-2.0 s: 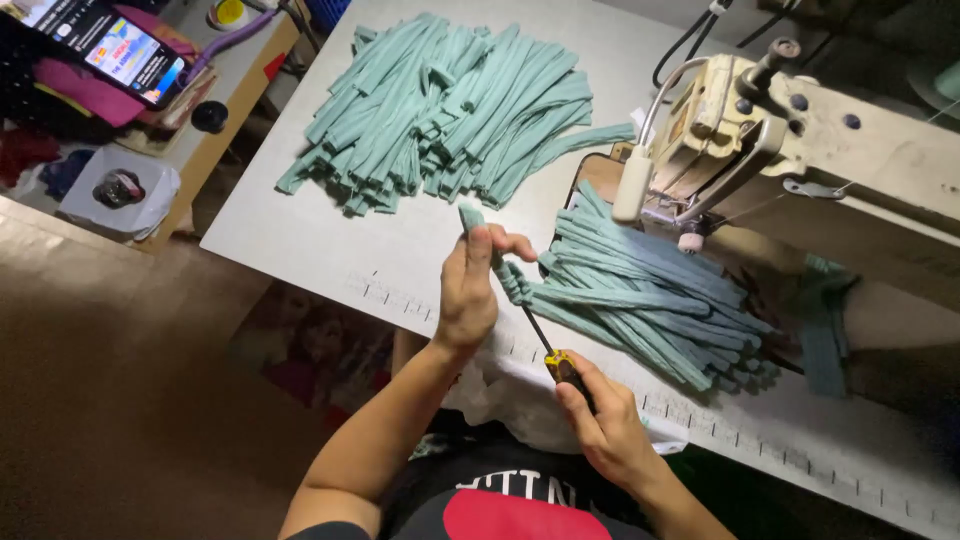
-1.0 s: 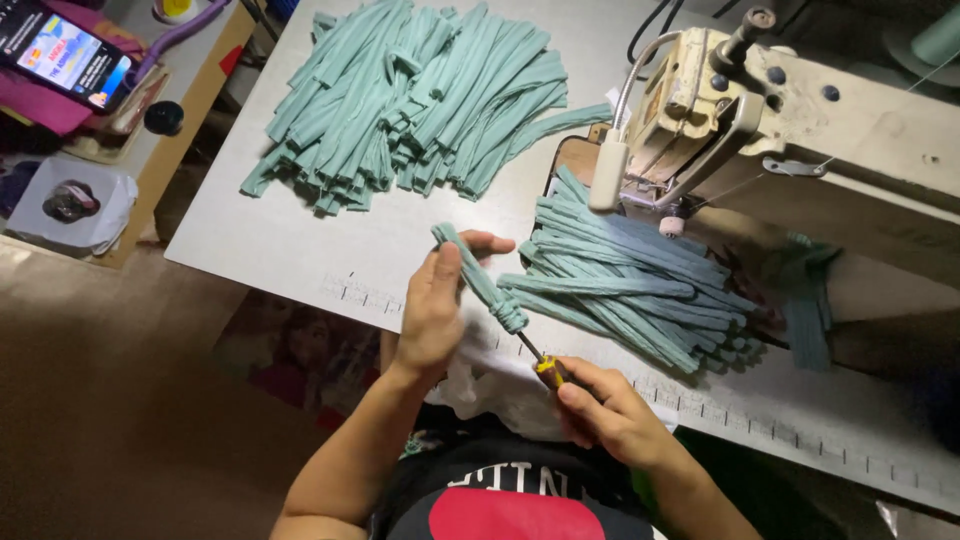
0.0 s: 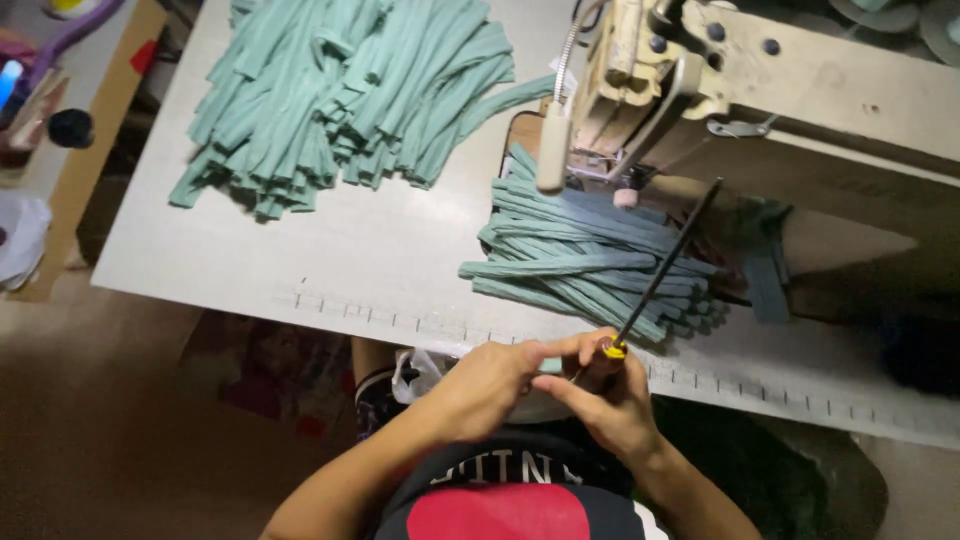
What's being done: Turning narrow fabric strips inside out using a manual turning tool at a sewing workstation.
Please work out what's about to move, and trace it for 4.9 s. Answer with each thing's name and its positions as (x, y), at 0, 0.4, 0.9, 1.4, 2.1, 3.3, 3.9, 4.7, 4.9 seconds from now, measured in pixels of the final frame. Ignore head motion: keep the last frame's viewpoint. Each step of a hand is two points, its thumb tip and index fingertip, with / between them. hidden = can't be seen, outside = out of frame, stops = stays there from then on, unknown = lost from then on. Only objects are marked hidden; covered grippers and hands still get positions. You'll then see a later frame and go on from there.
screwdriver with yellow and black handle: (631, 320) (802, 357) (896, 341) (820, 305) (631, 334) (622, 298) (633, 294) (603, 304) (589, 300)
mint green fabric strip: (552, 364) (566, 396) (610, 343) hidden hidden hidden hidden hidden hidden
mint green fabric strip: (498, 100) (498, 100) (498, 100) (525, 90) (413, 311) (447, 262) (443, 296) (499, 294) (486, 287)
left hand: (537, 355)/(529, 382) (462, 391)/(438, 406) (478, 344)/(458, 368) (514, 91)/(503, 90) (427, 293)/(441, 264) (447, 265)/(455, 274) (467, 276)/(466, 284) (505, 301)/(512, 292) (483, 300)/(491, 286)
right hand: (548, 390)/(586, 368) (674, 416)/(724, 391) (740, 350)/(801, 348) (725, 285)/(763, 300) (625, 359)/(624, 319) (626, 312)/(631, 272) (656, 301)/(655, 272) (611, 317)/(609, 282) (598, 314)/(596, 280)

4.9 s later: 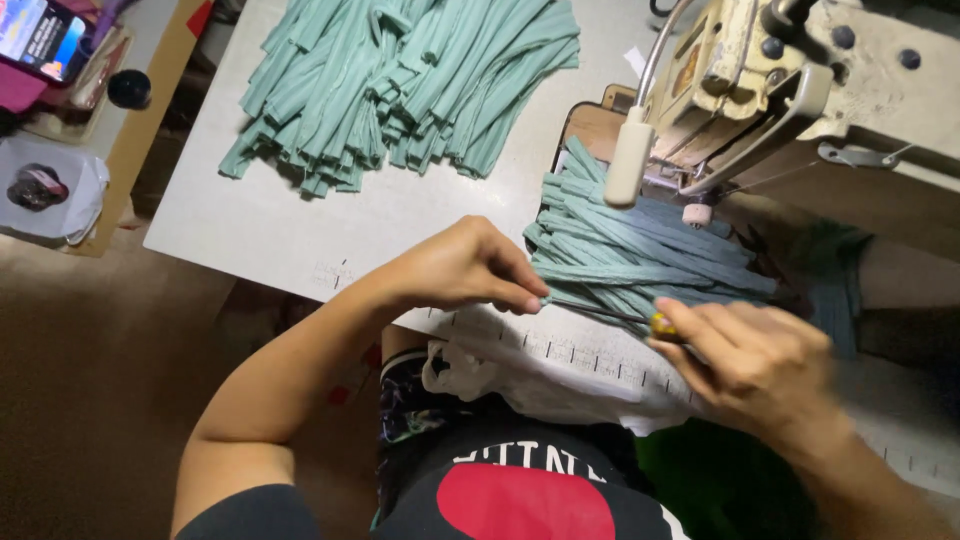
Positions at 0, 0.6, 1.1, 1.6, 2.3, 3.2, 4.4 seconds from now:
screwdriver with yellow and black handle: (648, 322) (553, 332) (540, 340) (561, 341) (549, 345) (551, 361) outside
mint green fabric strip: (542, 300) (474, 243) (487, 271) (488, 263) (493, 270) (515, 316) (818, 416)
left hand: (536, 312)/(544, 297) (474, 257)/(524, 288) (465, 252)/(511, 256) (496, 262)/(532, 277) (526, 295)/(561, 299) (491, 270)/(527, 284) (487, 379)/(460, 381)
right hand: (657, 339)/(659, 301) (557, 362)/(562, 322) (554, 360)/(542, 364) (567, 372)/(566, 342) (566, 349)/(525, 367) (566, 363)/(533, 389) (840, 435)/(904, 455)

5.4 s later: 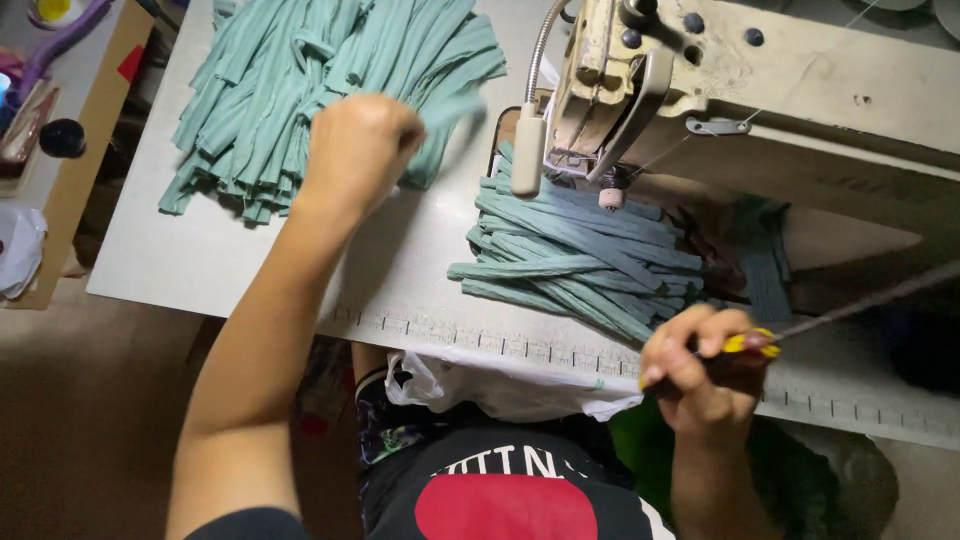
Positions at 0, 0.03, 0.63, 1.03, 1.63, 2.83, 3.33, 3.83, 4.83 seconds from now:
screwdriver with yellow and black handle: (783, 334) (772, 330) (597, 308) (633, 309) (624, 330) (601, 307) (608, 311) (592, 311) (520, 331)
mint green fabric strip: (447, 111) (440, 139) (386, 265) (425, 243) (389, 298) (396, 312) (426, 314) (412, 332) (446, 263)
left hand: (404, 132)/(406, 147) (401, 160)/(404, 174) (583, 510)/(578, 496) (442, 252)/(453, 226) (393, 295)/(415, 290) (412, 301)/(414, 318) (439, 309)/(458, 293) (496, 321)/(500, 314) (451, 272)/(502, 295)
right hand: (666, 349)/(702, 353) (654, 360)/(688, 357) (555, 365)/(572, 362) (583, 369)/(602, 367) (618, 355)/(625, 309) (625, 317)/(627, 281) (629, 327)/(630, 288) (606, 324)/(609, 289) (517, 351)/(520, 319)

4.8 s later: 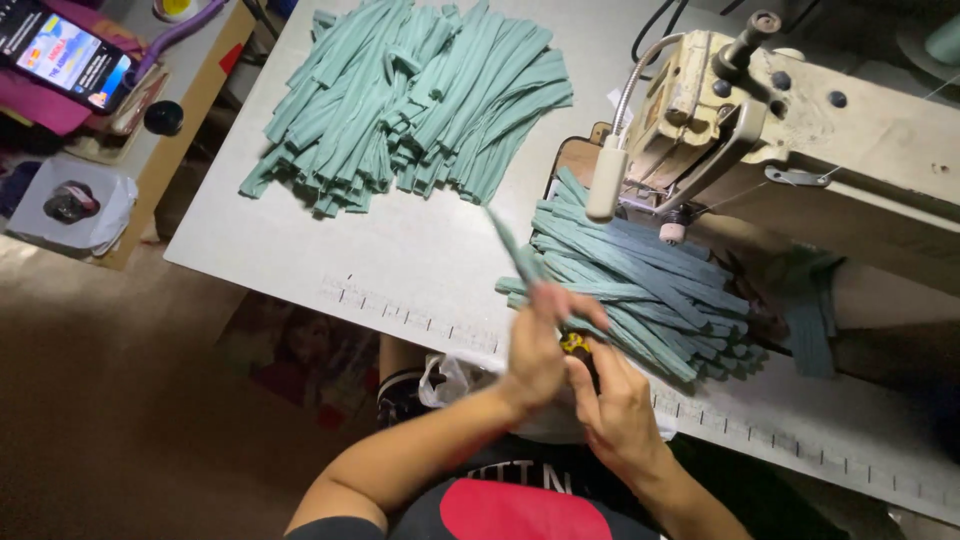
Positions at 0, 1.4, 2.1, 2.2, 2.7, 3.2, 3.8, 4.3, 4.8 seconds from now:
screwdriver with yellow and black handle: (574, 343) (592, 394) (736, 395) (789, 434) (844, 392) (737, 403) (679, 373) (688, 344) (692, 338)
mint green fabric strip: (523, 267) (238, 187) (636, 433) (634, 441) hidden hidden hidden hidden hidden
mint green fabric strip: hidden hidden hidden hidden (495, 166) (510, 220) (482, 344) (505, 313) (511, 317)
left hand: (529, 275)/(569, 305) (322, 251)/(355, 257) (589, 478)/(617, 385) (614, 468)/(638, 421) (486, 184)/(481, 190) (494, 244)/(511, 248) (494, 311)/(500, 307) (507, 304)/(511, 301) (510, 302)/(517, 312)
right hand: (571, 363)/(575, 332) (574, 434)/(583, 417) (667, 446)/(705, 440) (685, 441)/(727, 438) (748, 353)/(792, 369) (683, 405)/(696, 401) (667, 393)/(679, 355) (695, 363)/(713, 330) (700, 353)/(718, 323)

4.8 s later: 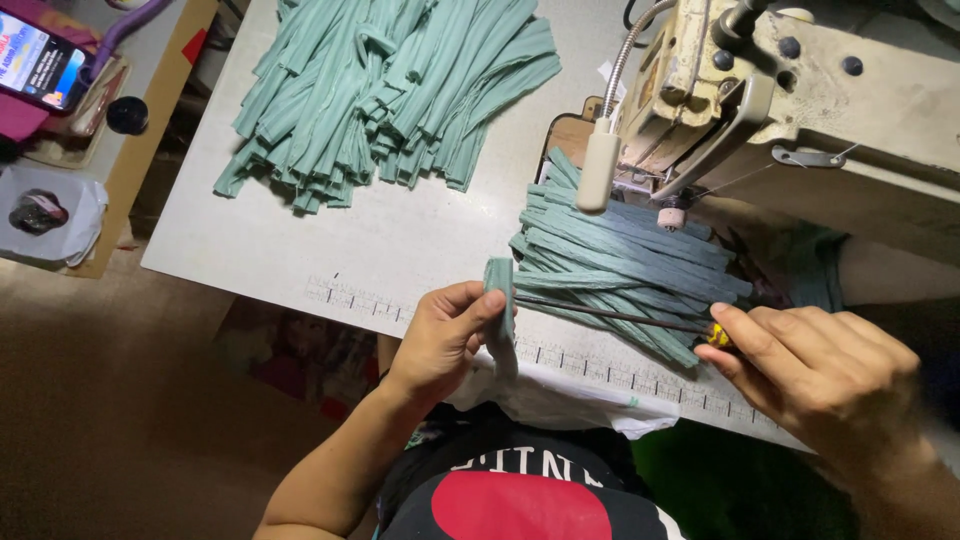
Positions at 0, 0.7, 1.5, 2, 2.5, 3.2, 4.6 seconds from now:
screwdriver with yellow and black handle: (693, 328) (693, 337) (621, 361) (577, 347) (548, 354) (544, 371) (689, 375)
mint green fabric strip: (502, 312) (508, 336) (457, 361) (481, 252) (484, 274) (493, 296) (555, 371)
left hand: (500, 297)/(509, 306) (539, 324)/(562, 308) (556, 342)/(567, 319) (469, 244)/(511, 262) (506, 317)/(537, 330) (505, 318)/(541, 341) (542, 393)/(571, 369)
right hand: (702, 345)/(720, 312) (700, 349)/(713, 319) (625, 375)/(630, 340) (589, 383)/(591, 331) (548, 376)/(543, 343) (558, 376)/(529, 385) (604, 426)/(639, 412)

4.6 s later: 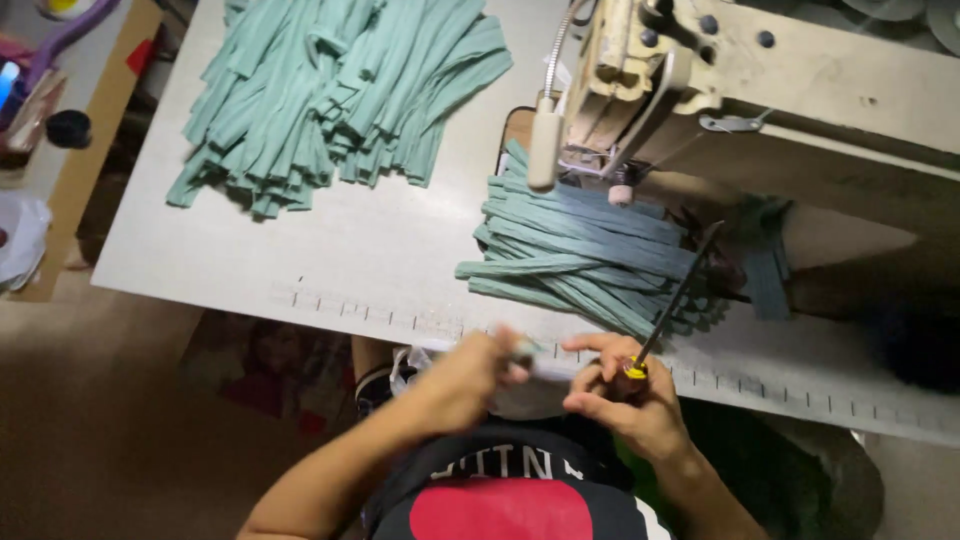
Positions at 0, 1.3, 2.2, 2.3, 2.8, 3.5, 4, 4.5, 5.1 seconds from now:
screwdriver with yellow and black handle: (650, 342) (781, 346) (635, 303) (633, 303) (634, 304) (632, 295) (618, 297) (646, 299) (645, 305)
mint green fabric strip: hidden (450, 69) (463, 277) (463, 277) (466, 283) (458, 310) (459, 322) (501, 293) (509, 297)
left hand: (512, 372)/(539, 347) (460, 49)/(458, 36) (459, 271)/(467, 275) (459, 268)/(463, 278) (473, 280)/(475, 286) (497, 288)/(503, 282) (522, 312)/(530, 304) (508, 302)/(510, 295) (505, 310)/(487, 315)
right hand: (575, 399)/(606, 382) (706, 328)/(729, 336) (630, 313)/(646, 287) (628, 312)/(645, 285) (627, 311)/(647, 288) (639, 296)/(653, 276) (619, 303)/(631, 282) (647, 303)/(661, 281) (640, 310)/(656, 289)

